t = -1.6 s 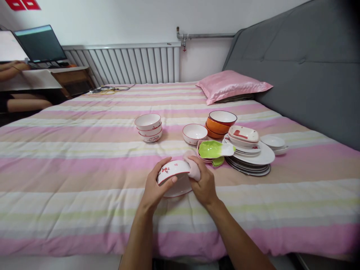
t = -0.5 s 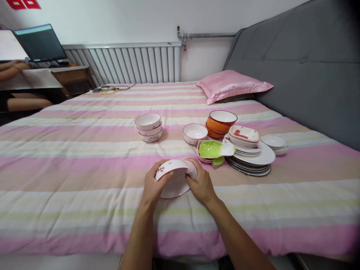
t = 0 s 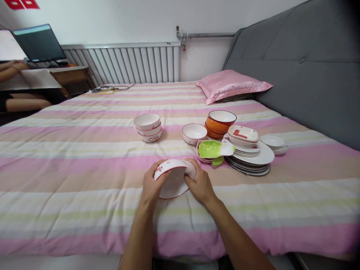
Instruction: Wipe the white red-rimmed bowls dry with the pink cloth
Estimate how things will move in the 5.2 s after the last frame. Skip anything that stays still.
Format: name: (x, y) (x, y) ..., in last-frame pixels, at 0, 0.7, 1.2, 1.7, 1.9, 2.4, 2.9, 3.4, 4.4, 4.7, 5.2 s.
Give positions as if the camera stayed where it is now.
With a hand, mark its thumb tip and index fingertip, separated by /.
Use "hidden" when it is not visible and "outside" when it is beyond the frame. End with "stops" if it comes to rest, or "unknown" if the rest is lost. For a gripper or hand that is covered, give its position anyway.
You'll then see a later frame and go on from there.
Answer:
white red-rimmed bowl: (172, 178) (170, 178) (170, 178) (170, 178) (170, 178) (169, 179) (169, 178) (169, 178) (170, 172) stops
right hand: (187, 176)/(183, 161) (186, 176)/(183, 163) (186, 176)/(184, 164) (186, 176)/(184, 164) (186, 176)/(184, 164) (186, 176)/(184, 164) (186, 176)/(185, 164) (186, 176)/(185, 164) (187, 172)/(191, 158) (185, 169)/(196, 151) (196, 162)/(202, 156)

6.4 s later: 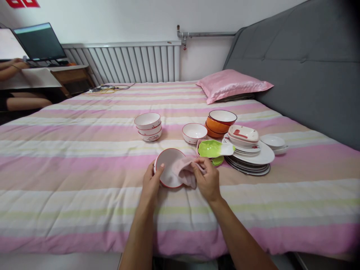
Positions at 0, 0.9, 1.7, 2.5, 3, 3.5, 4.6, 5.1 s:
white red-rimmed bowl: (170, 168) (171, 168) (158, 164) (154, 164) (155, 164) (152, 164) (135, 163) (148, 160)
pink cloth: (187, 170) (197, 167) (217, 161) (198, 170) (192, 166) (194, 164) (177, 171) (176, 174)
left hand: (164, 163)/(163, 159) (165, 163)/(162, 159) (141, 164)/(145, 158) (138, 165)/(142, 160) (139, 165)/(143, 159) (137, 166)/(140, 160) (118, 169)/(124, 159) (132, 162)/(138, 156)
right hand: (193, 164)/(194, 164) (213, 154)/(212, 154) (230, 146)/(225, 145) (200, 154)/(211, 149) (183, 174)/(190, 159) (199, 153)/(195, 151) (164, 180)/(163, 173) (174, 185)/(177, 196)

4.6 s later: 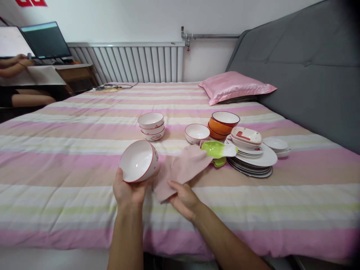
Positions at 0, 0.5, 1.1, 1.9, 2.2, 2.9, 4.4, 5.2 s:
white red-rimmed bowl: (138, 161) (152, 159) (159, 162) (169, 167) stops
pink cloth: (180, 170) (179, 173) (187, 171) (179, 181) (183, 175) (181, 179) stops
left hand: (123, 166)/(128, 157) (136, 159)/(142, 154) unknown
right hand: (167, 178)/(166, 172) (177, 183)/(180, 195) (198, 168)/(200, 169) (179, 175)/(177, 169) (173, 197)/(162, 185) (176, 195)/(169, 173) (166, 203)/(167, 177) (165, 208)/(163, 185)

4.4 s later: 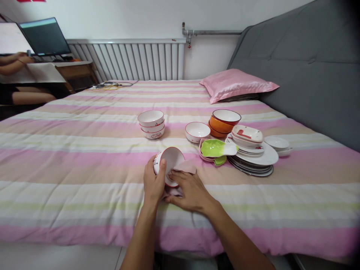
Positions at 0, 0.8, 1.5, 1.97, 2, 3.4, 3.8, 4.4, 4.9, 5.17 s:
white red-rimmed bowl: (169, 166) (169, 166) (170, 164) (171, 163) (171, 163) (177, 162) stops
left hand: (163, 160)/(158, 155) (162, 160)/(158, 155) (167, 170)/(151, 157) (169, 172)/(159, 177) (169, 173)/(160, 176) (171, 173)/(165, 181) (168, 171)/(166, 178) (162, 169)/(159, 178) (169, 175)/(165, 183) (168, 175)/(165, 183)
right hand: (165, 201)/(167, 175) (164, 206)/(163, 183) (169, 190)/(169, 171) (171, 187)/(171, 169) (170, 187)/(171, 169) (169, 184)/(178, 167) (170, 186)/(173, 169) stops

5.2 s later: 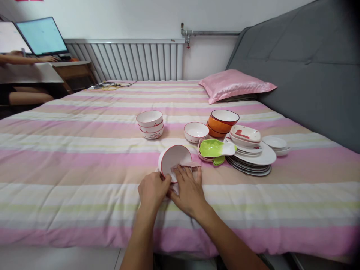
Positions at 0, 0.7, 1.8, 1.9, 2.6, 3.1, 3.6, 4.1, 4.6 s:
left hand: (167, 175)/(164, 184) (163, 174)/(160, 183) (163, 172)/(161, 181) (167, 172)/(162, 183) (168, 177)/(164, 184) (168, 176)/(164, 184) (165, 176)/(163, 184) (159, 172)/(157, 180) (168, 177)/(164, 184)

